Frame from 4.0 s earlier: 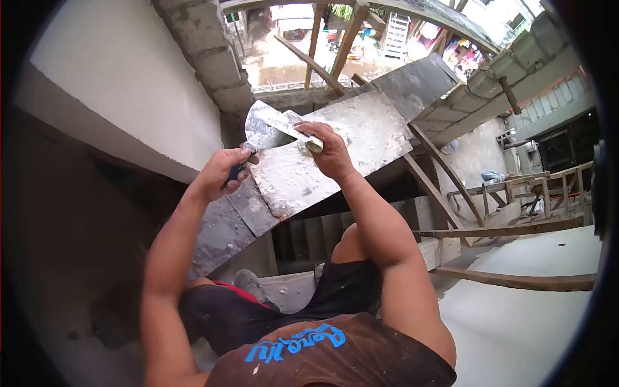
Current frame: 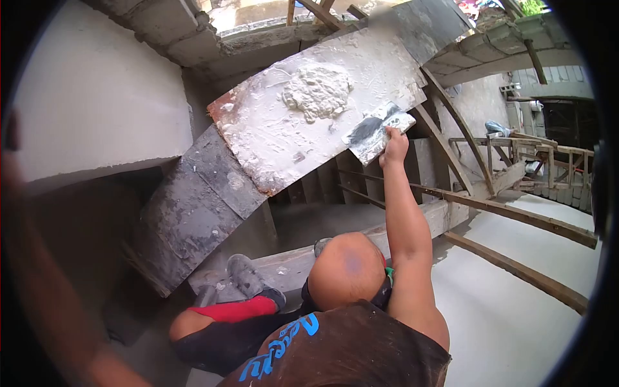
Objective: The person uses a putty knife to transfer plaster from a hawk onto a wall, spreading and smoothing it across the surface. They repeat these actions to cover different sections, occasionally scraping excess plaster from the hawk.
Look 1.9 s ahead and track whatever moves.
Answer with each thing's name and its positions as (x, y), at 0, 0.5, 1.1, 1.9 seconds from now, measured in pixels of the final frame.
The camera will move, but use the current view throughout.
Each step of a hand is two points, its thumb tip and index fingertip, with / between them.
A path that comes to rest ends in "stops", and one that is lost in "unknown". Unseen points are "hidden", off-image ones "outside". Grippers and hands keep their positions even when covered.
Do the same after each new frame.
putty knife with blue handle: hidden (293, 145) (304, 118) (299, 132)
rectangular metal plastering trowel: (378, 133) (383, 166) (369, 155) (337, 146)
right hand: (387, 127)/(390, 123) (390, 165)/(393, 158) (380, 152)/(380, 145) (357, 139)/(341, 127)

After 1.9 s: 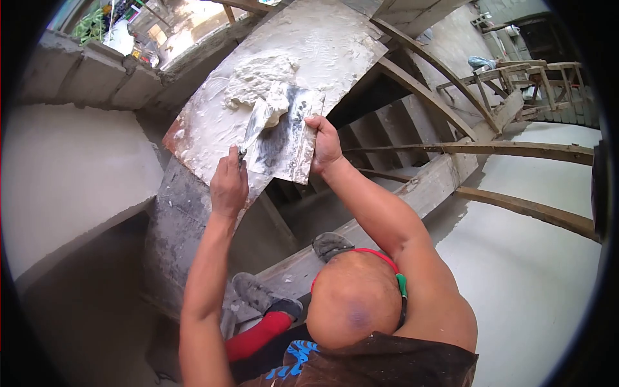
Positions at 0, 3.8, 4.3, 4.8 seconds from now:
putty knife with blue handle: (253, 133) (189, 201) stops
rectangular metal plastering trowel: (288, 135) hidden hidden (80, 151)

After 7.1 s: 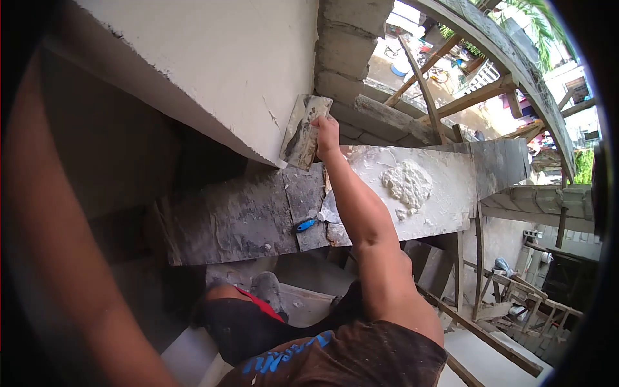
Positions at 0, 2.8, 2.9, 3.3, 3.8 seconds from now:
rectangular metal plastering trowel: (305, 131) hidden (320, 85) (326, 27) outside

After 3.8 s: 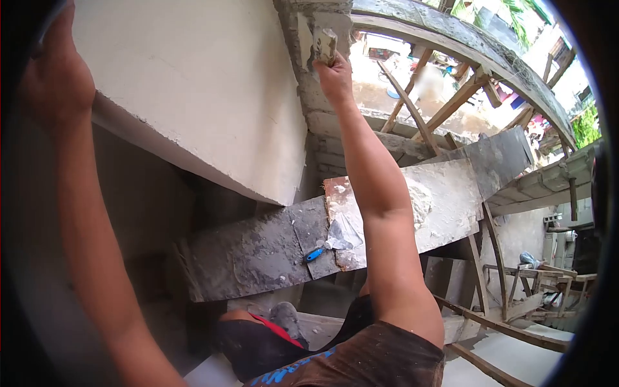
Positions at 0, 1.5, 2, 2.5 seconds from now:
rectangular metal plastering trowel: (316, 44) (268, 134) (299, 84) (306, 71)
right hand: (313, 61)/(311, 51) (285, 146)/(274, 119) (303, 108)/(299, 93) (307, 95)/(303, 80)

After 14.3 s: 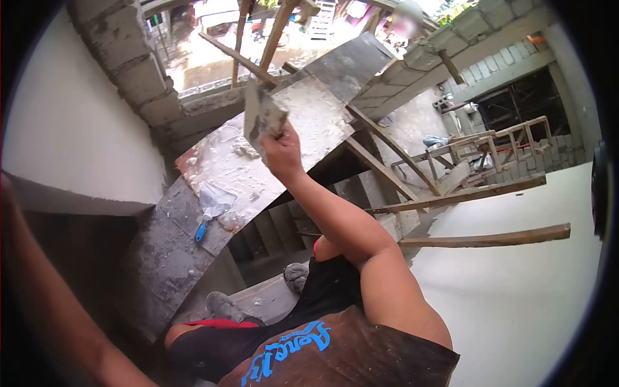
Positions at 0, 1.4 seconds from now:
putty knife with blue handle: (212, 209) (251, 186)

